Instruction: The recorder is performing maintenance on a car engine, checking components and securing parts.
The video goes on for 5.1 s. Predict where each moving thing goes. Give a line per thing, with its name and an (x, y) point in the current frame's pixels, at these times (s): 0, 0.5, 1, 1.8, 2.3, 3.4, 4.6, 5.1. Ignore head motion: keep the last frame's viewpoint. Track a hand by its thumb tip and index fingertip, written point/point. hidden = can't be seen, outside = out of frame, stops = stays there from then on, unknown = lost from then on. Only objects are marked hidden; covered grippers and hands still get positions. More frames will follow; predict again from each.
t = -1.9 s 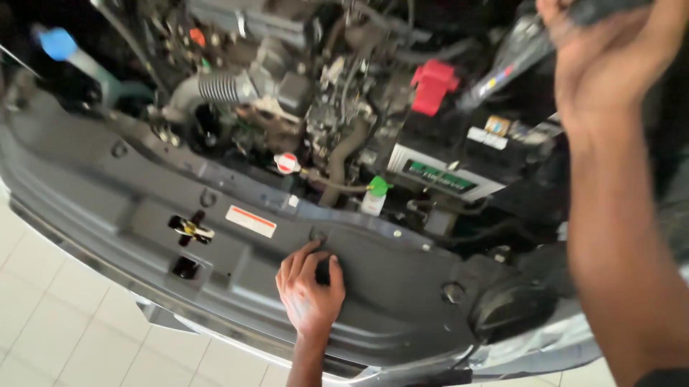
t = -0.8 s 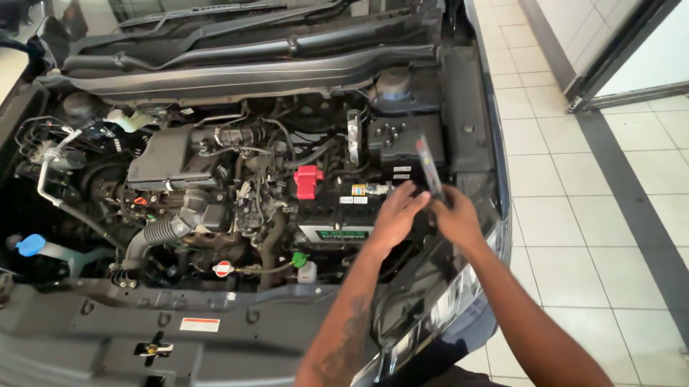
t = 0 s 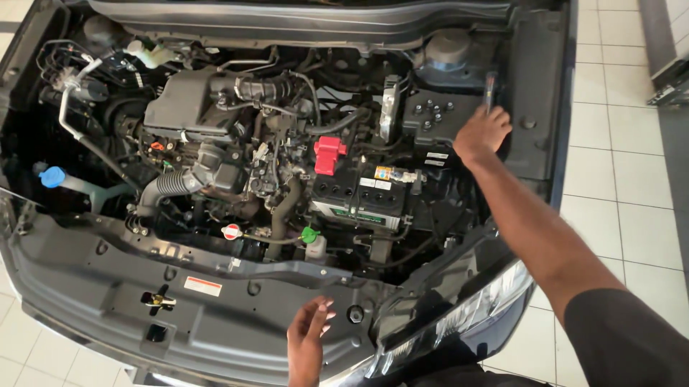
battery hydrometer with black rubber bulb: (489, 104) (489, 119) stops
black battery cell cap: (427, 125) (422, 125) (392, 203) (378, 220) (368, 214) (349, 208) stops
black battery cell cap: (437, 117) (437, 117) (437, 117) (437, 117) (437, 117) (437, 120) (372, 203) (366, 202)
left hand: (320, 308)/(325, 300) (326, 302)/(328, 294) (315, 300)/(306, 293) (310, 306)/(301, 298) (311, 304)/(303, 296) (313, 300)/(306, 291) (313, 302)/(306, 296) (311, 301)/(303, 297)
right hand: (468, 129)/(487, 104) (429, 136)/(420, 125) (388, 203)/(389, 194) (387, 209)/(404, 200) (383, 203)/(401, 200) (432, 123)/(445, 116) (375, 206)/(380, 194) (372, 203)/(382, 192)

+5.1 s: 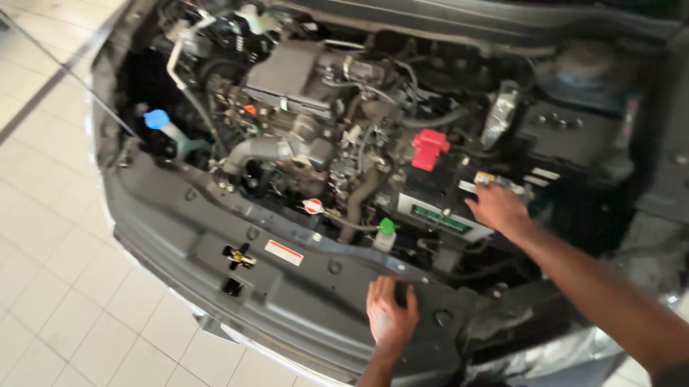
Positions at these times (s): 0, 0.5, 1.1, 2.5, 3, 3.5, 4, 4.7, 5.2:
black battery cell cap: (561, 124) (561, 124) (561, 124) (553, 114) (503, 164) (469, 197) stops
right hand: (466, 202)/(478, 193) (470, 206)/(480, 199) (466, 206)/(482, 198) (544, 121)/(561, 105) (501, 166)/(501, 156) (461, 201)/(465, 193) stops

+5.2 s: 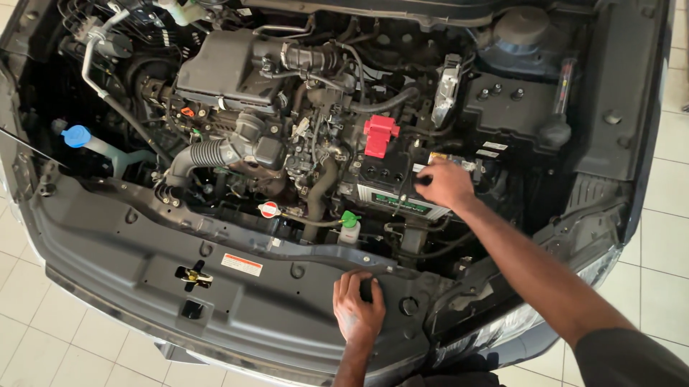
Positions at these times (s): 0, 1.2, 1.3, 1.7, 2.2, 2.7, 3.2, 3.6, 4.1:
black battery cell cap: (518, 94) (449, 136) (421, 157) (398, 180) (396, 179) (399, 178) (403, 175) (402, 173) (391, 174)
black battery cell cap: (483, 94) (483, 94) (483, 94) (483, 94) (483, 94) (483, 94) (483, 94) (483, 94) (470, 89)
right hand: (415, 187)/(422, 176) (446, 135)/(443, 127) (415, 159)/(415, 151) (393, 186)/(398, 177) (394, 185)/(397, 176) (406, 174)/(400, 172) (412, 176)/(397, 171) (411, 176)/(398, 172) (467, 106)/(461, 89)

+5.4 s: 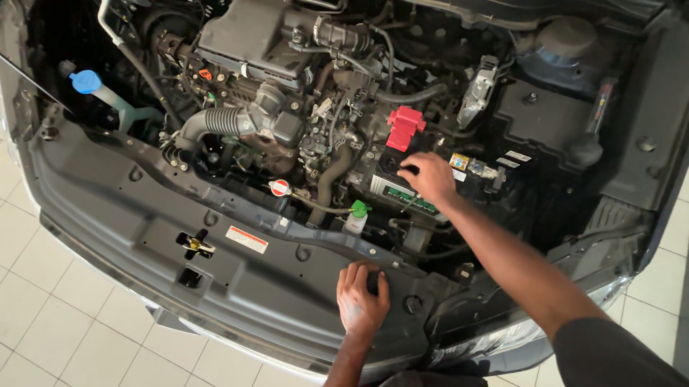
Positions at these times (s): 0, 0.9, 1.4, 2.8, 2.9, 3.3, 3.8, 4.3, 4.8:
black battery cell cap: (531, 98) (531, 98) (531, 98) (403, 166) stops
left hand: (381, 274)/(377, 271) (382, 275)/(378, 272) (382, 275)/(377, 271) (385, 277)/(380, 273) (385, 277)/(380, 274) (386, 279)/(382, 275) (385, 278)/(382, 274) (385, 277)/(380, 274) (401, 279)/(396, 269)
right hand: (400, 173)/(405, 165) (402, 172)/(412, 167) (422, 170)/(414, 169) (396, 166)/(396, 159) (394, 167)/(395, 161) (395, 169)/(398, 163) (408, 170)/(402, 167) (411, 174)/(401, 169) (408, 177)/(402, 172)

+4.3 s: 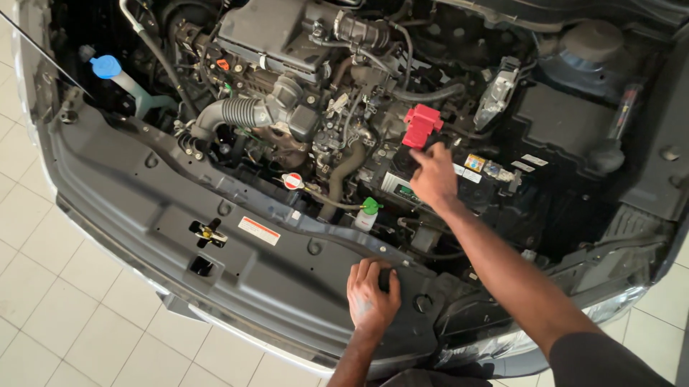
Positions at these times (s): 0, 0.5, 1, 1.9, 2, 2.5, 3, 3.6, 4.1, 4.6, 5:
black battery cell cap: (415, 162) (414, 167) (414, 160) (414, 146) stops
black-handled screwdriver: hidden hidden hidden outside (637, 219) (538, 137) (536, 136) (527, 147) (520, 155) (519, 156) (513, 158)
left hand: (392, 272)/(388, 268) (409, 273)/(405, 263) (463, 382)/(468, 356) (552, 327)/(577, 289) (558, 261)/(575, 233) (506, 166)/(511, 155) (506, 163)/(514, 159) (524, 163)/(528, 150) (428, 201)/(418, 195) (401, 179)/(396, 167) (362, 218)/(359, 214)
right hand: (421, 171)/(411, 166) (418, 174)/(412, 169) (507, 331)/(502, 327) (674, 301)/(679, 306) (629, 225)/(648, 221) (533, 142)/(544, 127) (530, 132)/(557, 128) (535, 153)/(538, 141) (528, 150)/(536, 141) (533, 163)/(525, 142) (532, 166)/(521, 145)

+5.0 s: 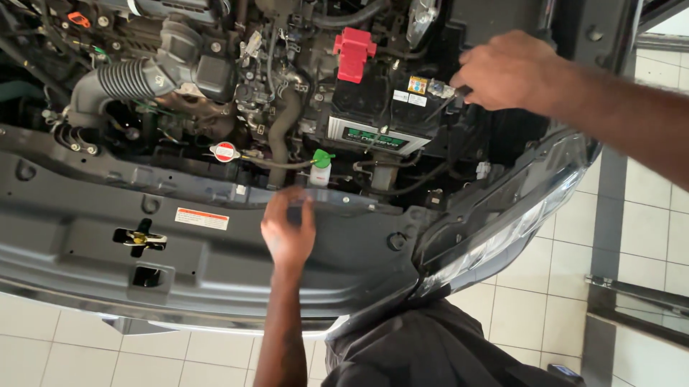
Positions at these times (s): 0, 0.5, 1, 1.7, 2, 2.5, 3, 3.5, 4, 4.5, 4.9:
black-handled screwdriver: (452, 99) (457, 99) (462, 100) (449, 96) (446, 91) (443, 89) (449, 84) (453, 92) (440, 88) (447, 84) (434, 78)
left hand: (309, 198)/(304, 194) (306, 210)/(302, 209) (304, 209)/(300, 210) (303, 205)/(300, 211) (304, 206)/(301, 211) stops
right hand: (472, 105)/(457, 83) (475, 106)/(460, 91) (485, 106)/(470, 90) (480, 101)/(462, 86) (481, 86)/(454, 83) (472, 79)/(447, 81) (475, 84)/(448, 67) (469, 91)/(453, 78) (457, 88)/(452, 75) (466, 84)/(455, 70) (469, 82)/(447, 72)

